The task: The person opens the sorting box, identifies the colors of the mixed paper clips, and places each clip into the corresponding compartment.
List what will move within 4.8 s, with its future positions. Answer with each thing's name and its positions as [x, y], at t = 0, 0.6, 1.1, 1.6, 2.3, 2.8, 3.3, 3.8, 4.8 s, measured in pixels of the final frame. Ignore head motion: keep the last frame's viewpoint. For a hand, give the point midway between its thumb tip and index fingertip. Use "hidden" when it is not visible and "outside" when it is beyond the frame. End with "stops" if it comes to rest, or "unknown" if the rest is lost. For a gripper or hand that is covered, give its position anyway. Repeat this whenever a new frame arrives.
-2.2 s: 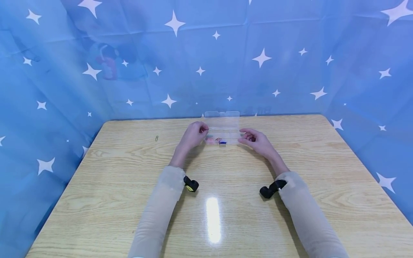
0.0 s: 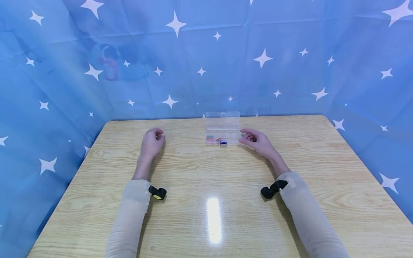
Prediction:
green paper clip: hidden [158, 137] [159, 138] [160, 138] [170, 133] [183, 132] [196, 131] [207, 131] [210, 133]
left hand: [168, 134] [161, 137] [160, 139] [161, 140] [171, 134] [185, 133] [199, 132] [209, 131] [212, 132]

